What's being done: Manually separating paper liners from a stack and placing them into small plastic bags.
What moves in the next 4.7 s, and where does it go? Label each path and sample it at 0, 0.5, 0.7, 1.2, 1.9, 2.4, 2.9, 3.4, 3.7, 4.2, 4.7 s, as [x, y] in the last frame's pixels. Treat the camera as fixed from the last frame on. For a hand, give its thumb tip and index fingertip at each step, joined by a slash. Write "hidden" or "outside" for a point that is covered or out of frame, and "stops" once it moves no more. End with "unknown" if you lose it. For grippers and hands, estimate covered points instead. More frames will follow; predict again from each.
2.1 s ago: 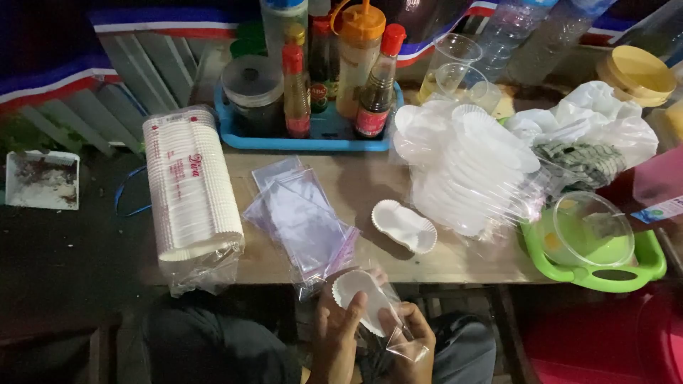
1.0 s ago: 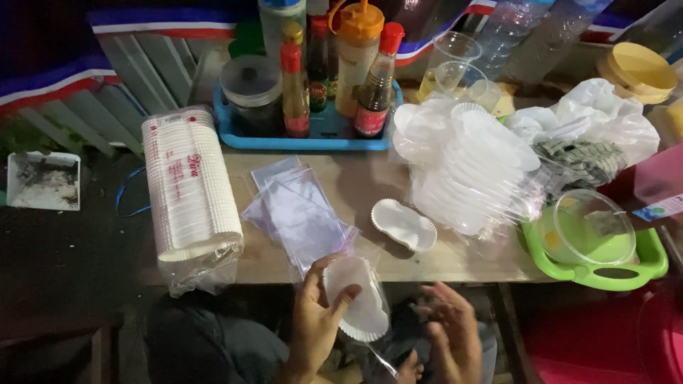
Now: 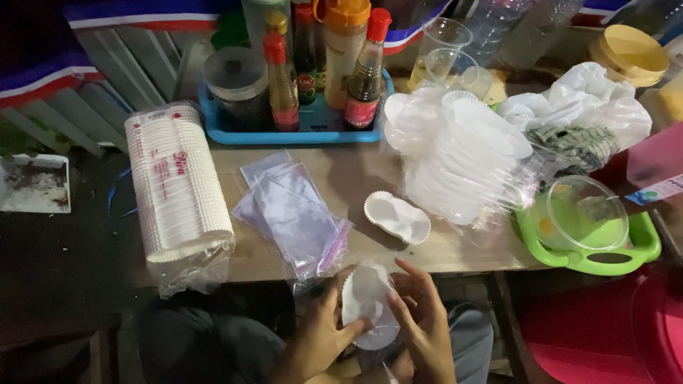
white fluted paper liner: [369, 306] [371, 319] [369, 322] [366, 325] [365, 323] [371, 312] [363, 305] [370, 287] [386, 281] stops
small clear plastic bag: [369, 306] [370, 316] [368, 316] [364, 318] [364, 321] [371, 313] [370, 318] [373, 302] [386, 295] [381, 291] [379, 291]
left hand: [373, 324]/[361, 269] [362, 282]/[365, 260] [360, 280]/[358, 256] [356, 279]/[349, 253] [364, 267]/[358, 274] [359, 281]/[353, 259] [357, 281]/[348, 252] [377, 299]/[348, 255] [393, 317]/[367, 258] [365, 317]/[371, 275] [361, 305]/[362, 284]
right hand: [391, 292]/[395, 263] [385, 298]/[394, 267] [382, 298]/[386, 272] [377, 309]/[381, 277] [378, 312]/[384, 282] [390, 307]/[395, 278] [387, 309]/[390, 278] [394, 295]/[399, 272] [402, 291]/[414, 275] [397, 291]/[412, 262] [384, 296]/[397, 271]

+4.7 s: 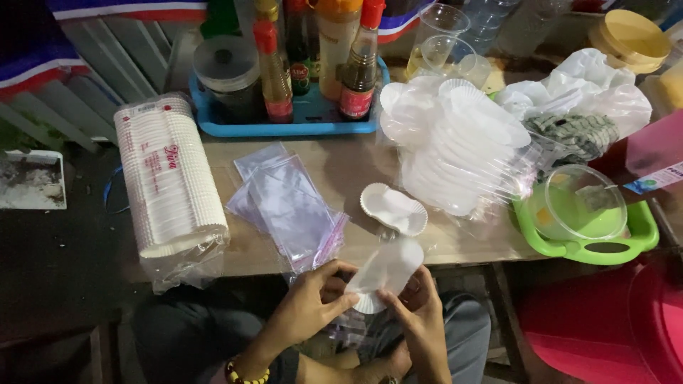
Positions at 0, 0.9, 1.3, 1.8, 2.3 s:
white fluted paper liner: [383, 274] [360, 262] [378, 267] [382, 295] [370, 274]
small clear plastic bag: [377, 285] [359, 280] [376, 278] [385, 293] [371, 278]
left hand: [358, 299]/[359, 278] [350, 267]/[348, 259] [371, 294]/[366, 275] [364, 325]/[360, 314] [361, 305]/[358, 295]
right hand: [382, 290]/[394, 264] [383, 299]/[384, 268] [385, 282]/[394, 265] [397, 273]/[399, 257] [384, 296]/[398, 269]

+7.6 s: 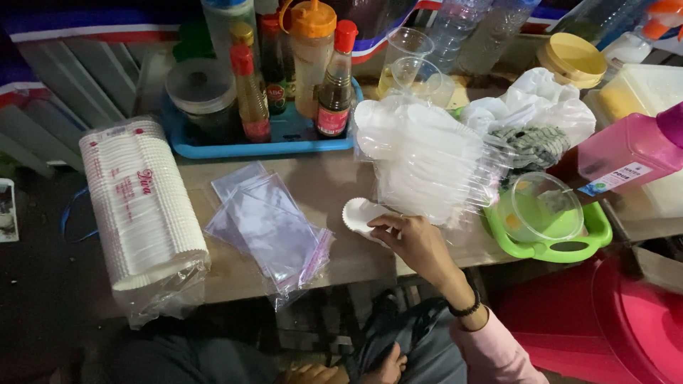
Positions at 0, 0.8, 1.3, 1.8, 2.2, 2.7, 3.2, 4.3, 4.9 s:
white fluted paper liner: [365, 217] [368, 212] [383, 219] [424, 274] [418, 297] [418, 324] [388, 330] [331, 351] [335, 339]
small clear plastic bag: hidden hidden hidden [270, 245] [262, 244] [256, 246] [255, 251] [287, 296] [281, 299]
right hand: [375, 233]/[372, 227] [379, 229]/[370, 222] [389, 241]/[399, 238] [423, 292]/[435, 297] [418, 317]/[421, 305] [421, 331]/[415, 295] [394, 328]/[388, 307] outside/[313, 331] [329, 366]/[319, 321]

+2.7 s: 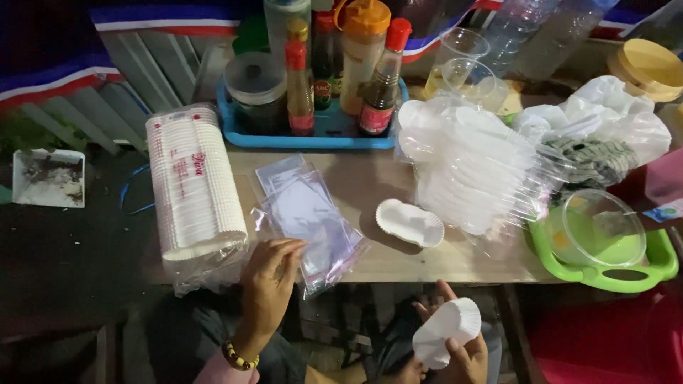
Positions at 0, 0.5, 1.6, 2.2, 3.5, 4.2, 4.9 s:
white fluted paper liner: [446, 332] [413, 334] [356, 344] [361, 333] [355, 354] [360, 340] [367, 340]
small clear plastic bag: [293, 233] [293, 237] [318, 284] [312, 286] [328, 326] [340, 321] [357, 327]
left hand: [300, 252]/[305, 243] [318, 277]/[325, 278] [327, 305]/[337, 292] [330, 327]/[346, 311] [341, 321]/[330, 290] [359, 331]/[351, 296] [372, 341]/[362, 297]
right hand: [450, 339]/[445, 303] [419, 333]/[415, 311] [346, 378]/[339, 322] [353, 358]/[346, 313] [368, 361]/[355, 328] [375, 364]/[352, 323] [379, 366]/[366, 306]

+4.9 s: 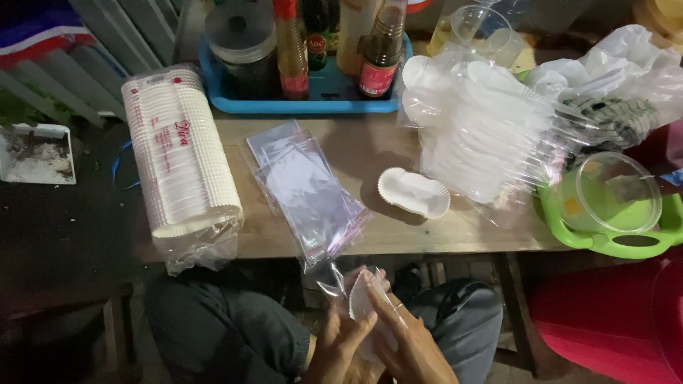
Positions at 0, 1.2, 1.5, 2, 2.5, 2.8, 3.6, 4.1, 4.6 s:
white fluted paper liner: [368, 313] [359, 292] [355, 283] [337, 274] [349, 273] [347, 273] [350, 275] [362, 280] [365, 284]
small clear plastic bag: [357, 300] [350, 286] [344, 280] [340, 274] [351, 273] [350, 274] [354, 275] [361, 283] [365, 281]
left hand: [374, 315]/[362, 270] [341, 276]/[333, 244] [344, 276]/[332, 242] [344, 278]/[329, 244] [368, 294]/[367, 260] [335, 277]/[332, 248] [347, 278]/[353, 253] [357, 277]/[347, 252] [359, 283]/[356, 276]
right hand: [381, 337]/[366, 278] [383, 319]/[397, 281] [386, 314]/[384, 298] [380, 311]/[368, 292] [383, 305]/[381, 282] [384, 306]/[381, 291] [386, 304]/[382, 284] [399, 314]/[427, 266] [387, 293]/[402, 256]

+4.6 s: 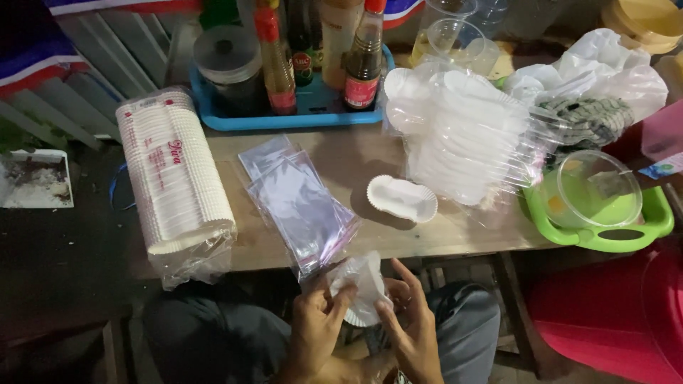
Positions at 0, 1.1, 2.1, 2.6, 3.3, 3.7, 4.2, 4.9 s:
white fluted paper liner: [360, 290] [362, 308] [364, 312] [373, 325] [374, 320] [367, 321] [376, 306] [373, 281]
small clear plastic bag: [360, 288] [359, 296] [363, 306] [373, 318] [375, 311] [368, 320] [377, 311] [374, 287]
left hand: [353, 290]/[351, 284] [350, 274]/[347, 253] [358, 281]/[342, 253] [366, 287]/[361, 266] [370, 300]/[359, 266] [367, 295]/[372, 296] [373, 325]/[371, 308] [353, 292]/[356, 295]
right hand: [381, 298]/[394, 261] [377, 308]/[381, 276] [376, 308]/[382, 279] [384, 298]/[390, 270] [391, 286]/[404, 257] [387, 287]/[402, 258] [401, 277]/[416, 245] [377, 306]/[402, 258]

